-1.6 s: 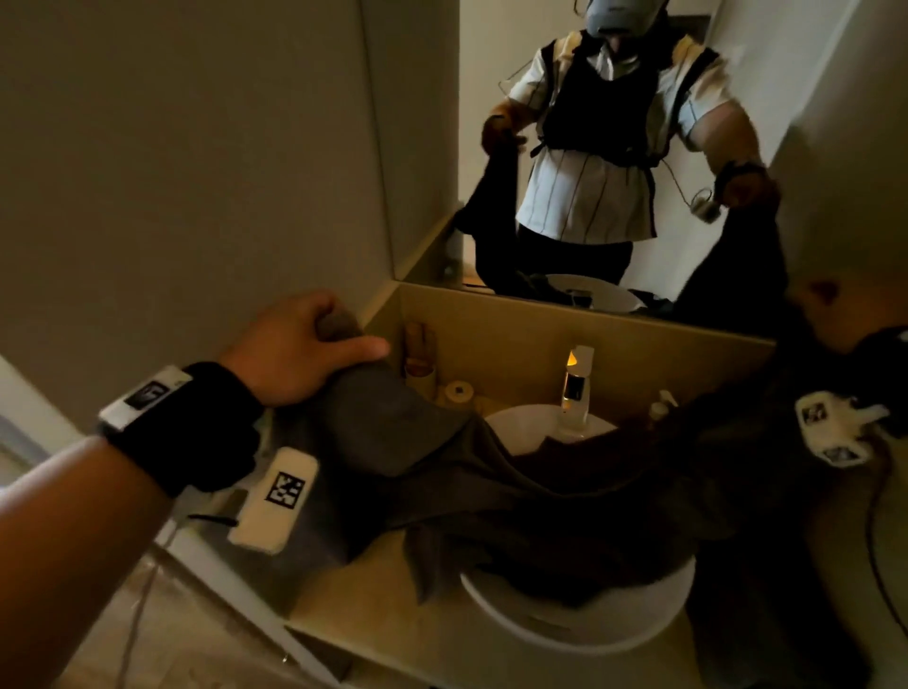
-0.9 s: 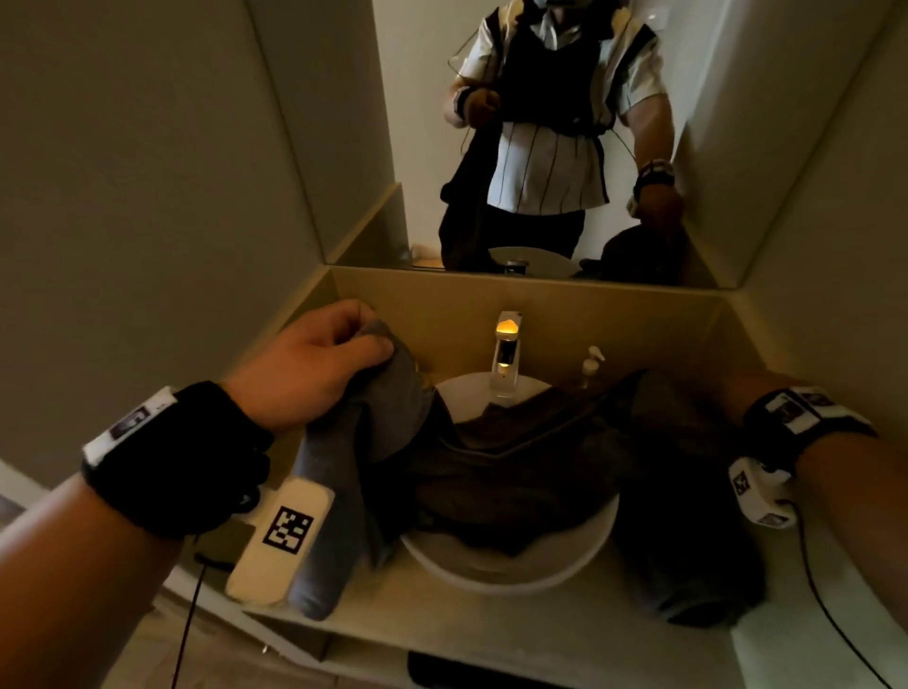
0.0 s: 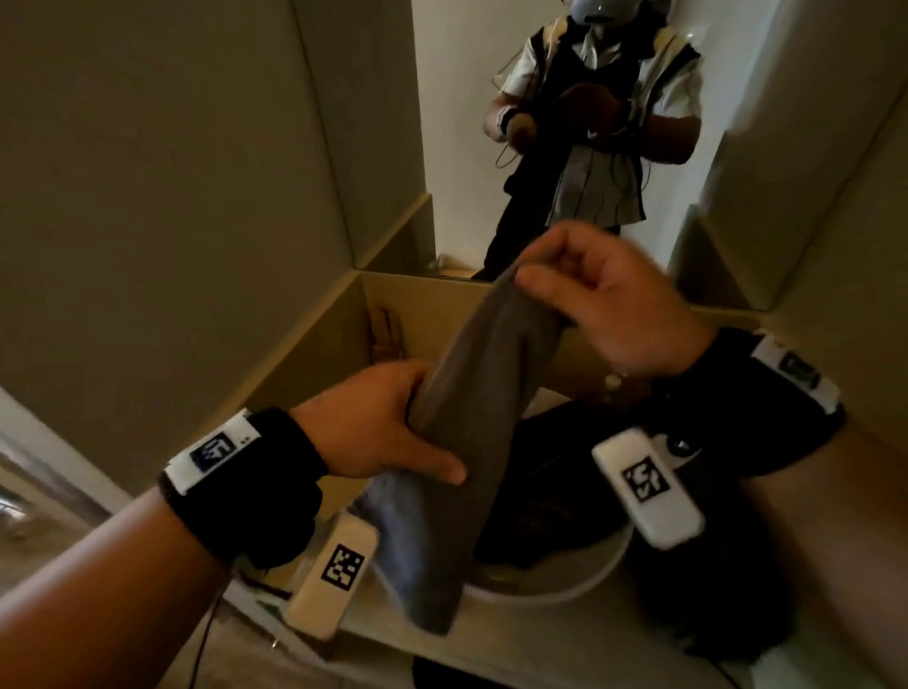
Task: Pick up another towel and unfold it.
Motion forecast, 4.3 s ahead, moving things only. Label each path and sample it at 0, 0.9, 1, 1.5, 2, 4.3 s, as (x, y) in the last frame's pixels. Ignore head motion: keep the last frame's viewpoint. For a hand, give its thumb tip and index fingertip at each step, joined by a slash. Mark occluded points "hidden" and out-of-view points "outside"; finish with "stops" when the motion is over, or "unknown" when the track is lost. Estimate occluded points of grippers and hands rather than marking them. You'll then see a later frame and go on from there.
long grey towel: (475, 426) hidden hidden hidden hidden (428, 479)

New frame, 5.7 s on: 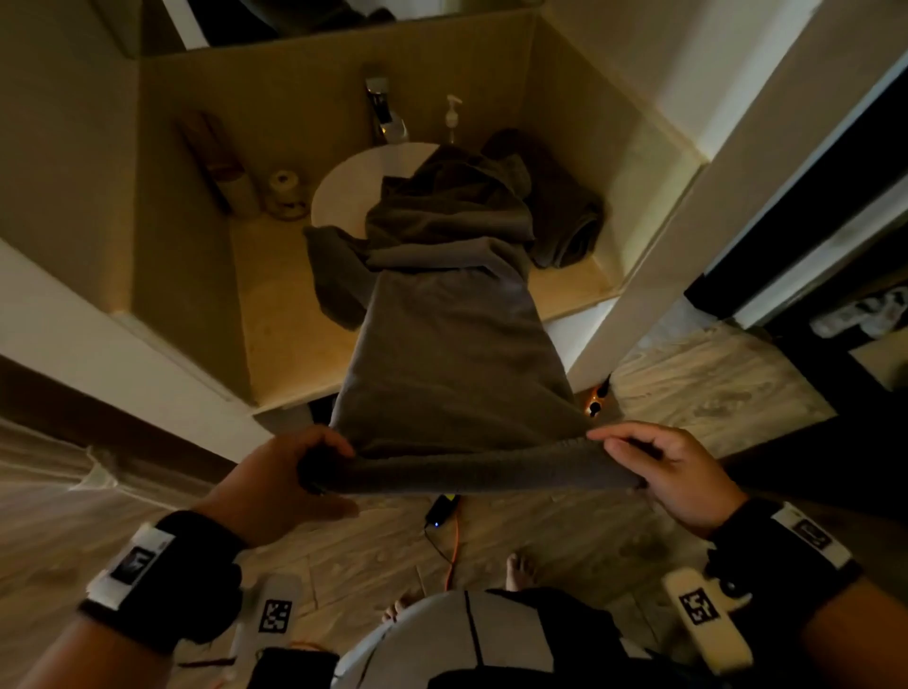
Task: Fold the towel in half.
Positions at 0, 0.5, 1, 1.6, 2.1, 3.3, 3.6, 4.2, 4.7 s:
long grey towel: (457, 334) (437, 329) (490, 300) (495, 298) (453, 310) (467, 310) (476, 301) stops
left hand: (351, 516)/(353, 459) (318, 477)/(329, 450) (399, 420)/(382, 416) (416, 383)/(409, 389) (357, 426)/(370, 385) (361, 381)/(361, 375) (381, 371)/(391, 366) (398, 386)/(381, 379) (406, 431)/(397, 380)
right hand: (606, 446)/(587, 440) (566, 480)/(550, 450) (628, 399)/(615, 390) (628, 377)/(623, 379) (580, 438)/(567, 396) (585, 377)/(575, 369) (597, 365)/(582, 361) (611, 389)/(596, 381) (599, 416)/(588, 378)

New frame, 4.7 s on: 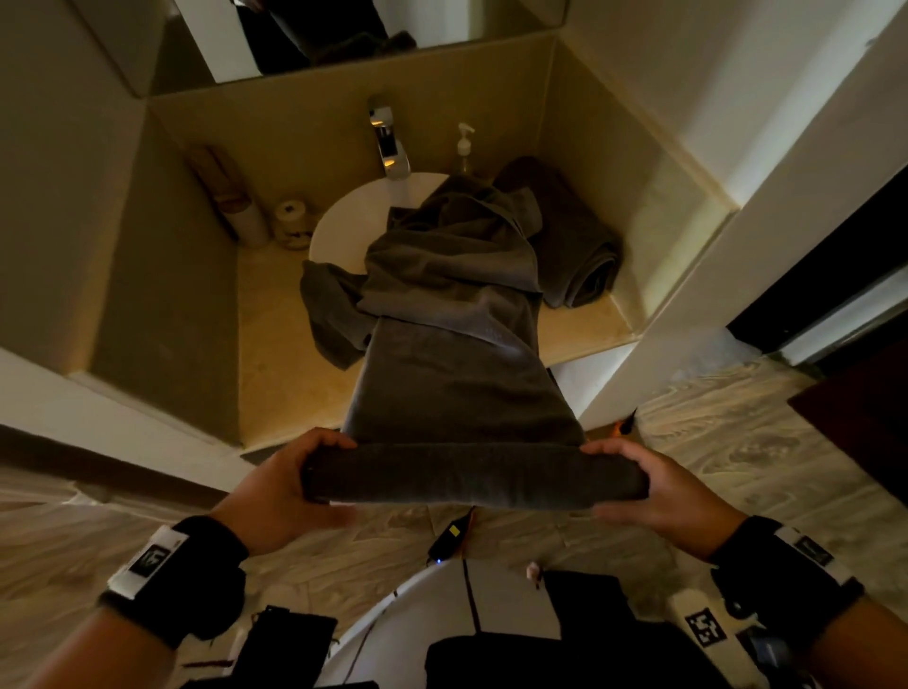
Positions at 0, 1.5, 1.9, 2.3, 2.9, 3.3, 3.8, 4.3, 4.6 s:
long grey towel: (457, 369) (460, 374) (460, 379) (461, 387) (460, 382) (462, 370) (479, 360) (470, 358) (446, 364)
left hand: (361, 515)/(359, 452) (348, 440)/(358, 436) (360, 533)/(352, 450) (361, 545)/(359, 458) (353, 493)/(348, 475) (360, 450)/(355, 423) (403, 472)/(375, 434) (382, 480)/(370, 416) (356, 466)/(350, 418)
right hand: (589, 507)/(581, 459) (599, 435)/(584, 436) (597, 519)/(583, 439) (607, 497)/(591, 452) (596, 432)/(587, 430) (590, 421)/(573, 399) (597, 443)/(578, 393) (595, 415)/(583, 388) (565, 469)/(561, 403)

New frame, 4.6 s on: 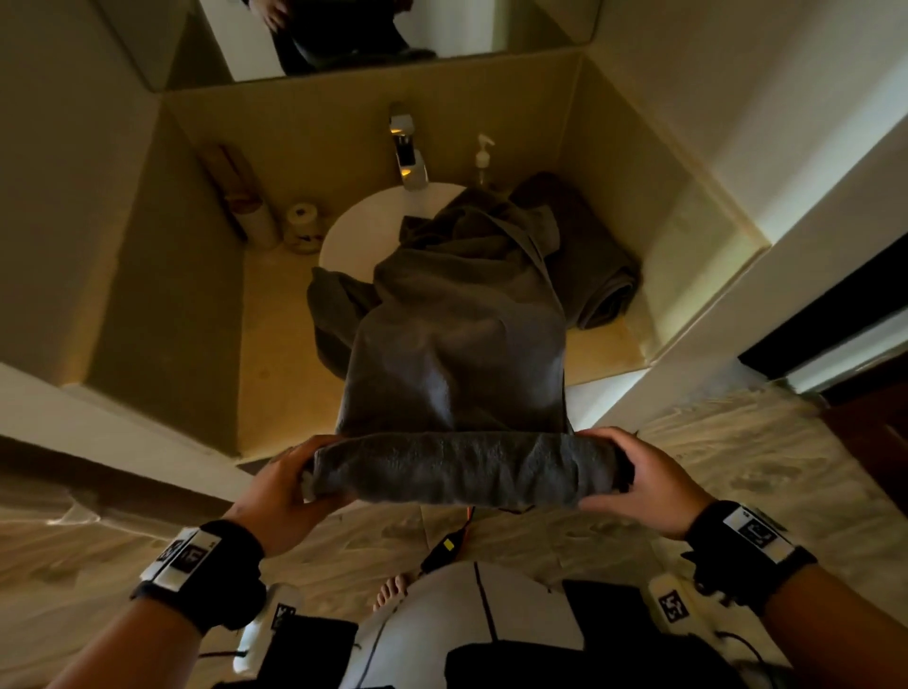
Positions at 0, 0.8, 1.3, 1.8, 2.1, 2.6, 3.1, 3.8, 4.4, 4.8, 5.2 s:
long grey towel: (458, 391) (449, 371) (469, 359) (478, 368) (470, 364) (462, 369) (464, 365) (463, 369) (460, 370) (460, 361) (463, 362)
left hand: (360, 495)/(356, 443) (343, 429)/(347, 407) (362, 402)/(356, 384) (348, 409)/(354, 408) (356, 392)/(355, 379) (367, 463)/(360, 414) (361, 444)/(353, 413) (368, 437)/(359, 403) (361, 393)/(352, 390) (349, 382)/(353, 378) (368, 376)/(357, 381)
right hand: (578, 510)/(576, 438) (569, 424)/(562, 422) (570, 431)/(572, 372) (595, 413)/(577, 382) (593, 403)/(572, 396) (570, 398)/(564, 396) (567, 439)/(567, 387) (564, 401)/(558, 392) (570, 376)/(568, 369) (556, 418)/(562, 365) (549, 412)/(562, 380)

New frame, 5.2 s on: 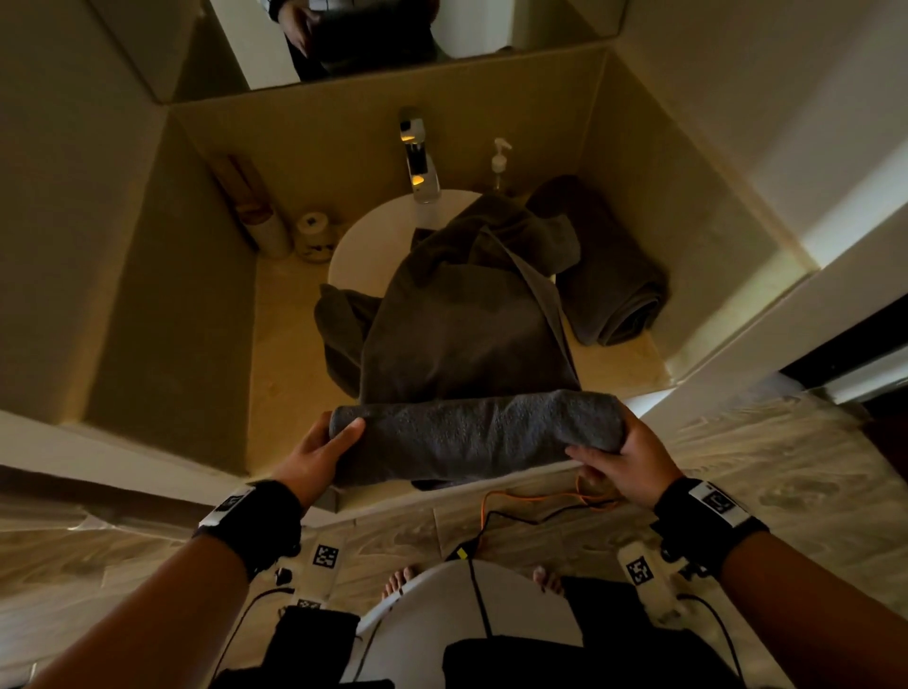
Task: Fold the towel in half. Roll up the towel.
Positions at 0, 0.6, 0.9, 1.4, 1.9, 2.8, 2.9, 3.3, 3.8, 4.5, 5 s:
long grey towel: (472, 393) (471, 390) (471, 382) (474, 378) (467, 383) (478, 379) (478, 377) (485, 373) (509, 358) (481, 96) outside
left hand: (372, 411)/(362, 411) (385, 444)/(364, 408) (379, 412)/(361, 403) (401, 443)/(361, 377) (385, 428)/(353, 393) (407, 418)/(353, 369) (402, 450)/(355, 354) (400, 438)/(383, 376) (444, 418)/(392, 366) outside/(334, 13) outside
right hand: (564, 451)/(579, 412) (572, 413)/(576, 402) (569, 395)/(570, 396) (582, 389)/(585, 380) (569, 433)/(573, 395) (591, 386)/(581, 382) (592, 377)/(583, 380) (592, 451)/(589, 385) (615, 361)/(603, 344) outside outside

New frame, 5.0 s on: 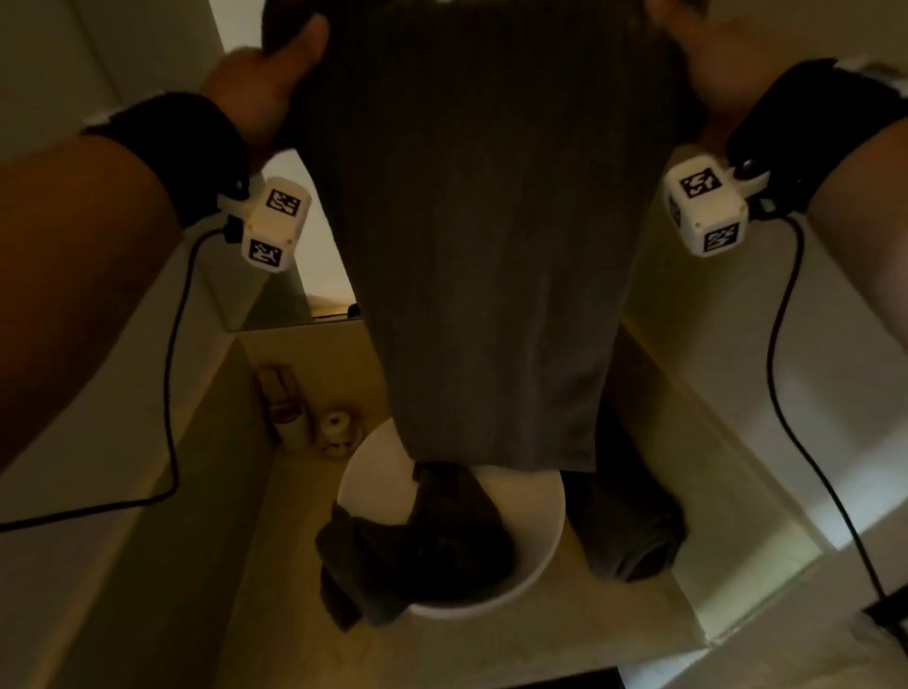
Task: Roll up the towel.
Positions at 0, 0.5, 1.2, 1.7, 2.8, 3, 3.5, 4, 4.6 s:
long grey towel: (490, 170) (516, 436) outside outside outside outside outside (517, 668) (514, 644)
left hand: (332, 35)/(335, 71) (347, 436)/(348, 400) outside outside outside outside outside outside/(386, 654) outside/(388, 632)
right hand: (642, 18)/(626, 65) (712, 406)/(674, 398) outside outside outside outside/(653, 683) outside/(644, 671) (642, 663)/(620, 633) (618, 653)/(617, 602)

